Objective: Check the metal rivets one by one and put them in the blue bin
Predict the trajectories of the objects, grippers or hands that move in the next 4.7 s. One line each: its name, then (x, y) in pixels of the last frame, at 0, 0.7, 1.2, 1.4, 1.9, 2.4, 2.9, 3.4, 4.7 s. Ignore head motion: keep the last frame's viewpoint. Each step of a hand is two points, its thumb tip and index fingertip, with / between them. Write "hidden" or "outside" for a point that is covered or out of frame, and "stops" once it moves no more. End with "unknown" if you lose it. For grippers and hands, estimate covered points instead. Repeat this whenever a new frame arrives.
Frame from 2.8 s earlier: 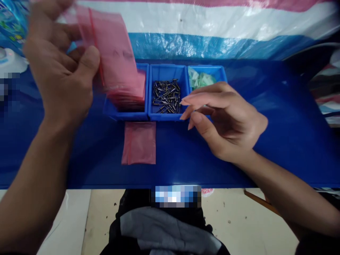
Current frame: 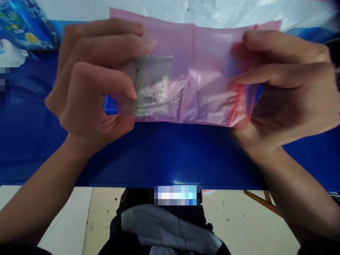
pink zip bag: (189, 74) (191, 71) (181, 91) (186, 92) (127, 60) (136, 77) (139, 76) (124, 71) (124, 71)
left hand: (133, 96)/(142, 45) (142, 77)/(116, 97) unknown
right hand: (198, 129)/(212, 81) (236, 89)/(245, 100) (208, 114)/(201, 104) (200, 114)/(205, 90) (204, 112)/(201, 94) (199, 114)/(187, 113) (209, 110)/(193, 115) (191, 121)/(184, 112) (194, 117)/(184, 112)

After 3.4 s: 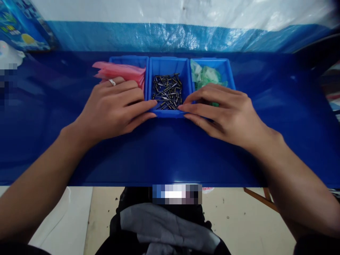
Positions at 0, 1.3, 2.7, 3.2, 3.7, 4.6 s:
left hand: (152, 118)/(155, 103) (151, 117)/(151, 108) (151, 114)/(152, 106) (135, 101)/(124, 109) (138, 101)/(136, 102) (112, 77)/(116, 72)
right hand: (187, 119)/(180, 111) (190, 115)/(180, 110) (184, 118)/(178, 114) (206, 113)/(194, 104) (202, 118)/(191, 110) (191, 126)/(192, 123)

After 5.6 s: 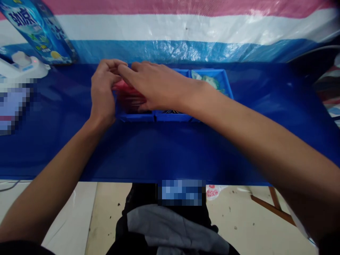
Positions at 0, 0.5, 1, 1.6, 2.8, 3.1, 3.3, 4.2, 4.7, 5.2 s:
stack of pink zip bags: (127, 94) (124, 88) (154, 141) (166, 146) (163, 144) (162, 145) (160, 147) (147, 150) (143, 142) (160, 148)
left hand: (121, 67)/(124, 68) (88, 51)/(118, 64) (126, 68)/(116, 56) (160, 120)/(166, 107) (141, 164)/(146, 159) (153, 165)/(152, 155) (153, 173)/(145, 152) (140, 148)/(131, 125) (133, 147)/(128, 126) (170, 174)/(166, 135)
right hand: (137, 103)/(122, 77) (134, 95)/(109, 71) (154, 141)/(147, 130) (186, 143)/(169, 125) (166, 156)/(160, 135) (168, 160)/(160, 135) (158, 170)/(161, 134) (149, 174)/(126, 144) (147, 163)/(140, 136) (166, 173)/(167, 133)

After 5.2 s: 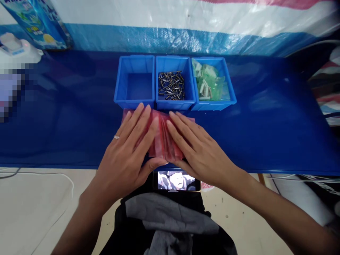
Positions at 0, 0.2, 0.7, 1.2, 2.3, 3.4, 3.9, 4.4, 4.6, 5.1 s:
stack of pink zip bags: (159, 136) (162, 134) (166, 131) (167, 131) (170, 129) (171, 129) (176, 128) stops
left hand: (169, 160)/(166, 122) (181, 162)/(181, 126) (193, 158)/(197, 129) (184, 152)/(189, 133) (185, 158)/(193, 135) (144, 149)/(148, 130) (143, 146)/(145, 122) (128, 126)/(122, 113) (131, 122)/(124, 108) (131, 126)/(131, 118)
right hand: (165, 161)/(167, 122) (175, 158)/(177, 123) (196, 154)/(195, 132) (197, 151)/(195, 134) (199, 153)/(200, 130) (183, 145)/(174, 130) (161, 145)/(147, 131) (158, 143)/(141, 129) (157, 144)/(140, 130) (159, 146)/(143, 128)

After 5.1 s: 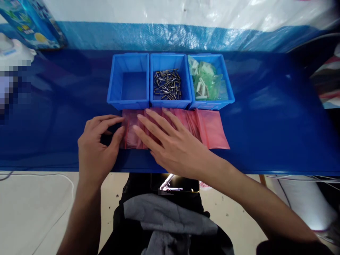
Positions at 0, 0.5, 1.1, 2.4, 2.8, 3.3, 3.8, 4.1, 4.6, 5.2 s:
stack of pink zip bags: (174, 128) (168, 129) (165, 131) (169, 131) (169, 131) (169, 131) (167, 131) (167, 133) (169, 135) (167, 132)
left hand: (125, 128)/(125, 119) (143, 148)/(144, 126) (149, 155)/(155, 129) (160, 125)/(166, 101) (154, 103)/(157, 98) (172, 132)/(176, 120) (184, 159)/(199, 144) (166, 155)/(175, 145) (152, 109)/(159, 102) (166, 154)/(174, 141)
right hand: (154, 148)/(137, 129) (190, 149)/(184, 130) (186, 151)/(188, 123) (189, 120)/(183, 100) (190, 108)/(183, 108) (169, 91)/(168, 87) (198, 80)/(188, 83) (198, 154)/(193, 128) (184, 109)/(180, 99) (178, 156)/(175, 135)

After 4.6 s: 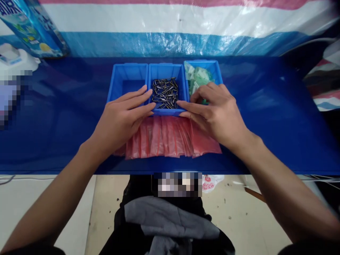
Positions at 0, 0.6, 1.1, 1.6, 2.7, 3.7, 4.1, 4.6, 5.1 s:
left hand: (150, 112)/(157, 106) (164, 155)/(172, 143) (150, 156)/(156, 140) (141, 156)/(140, 133) (149, 161)/(151, 135) (172, 158)/(177, 132) (176, 154)/(177, 130) (164, 148)/(170, 120) (154, 114)/(154, 99)
right hand: (181, 112)/(177, 103) (176, 158)/(173, 137) (187, 158)/(182, 138) (170, 154)/(164, 136) (179, 165)/(170, 139) (197, 157)/(195, 128) (182, 156)/(181, 130) (186, 133)/(180, 109) (161, 103)/(160, 92)

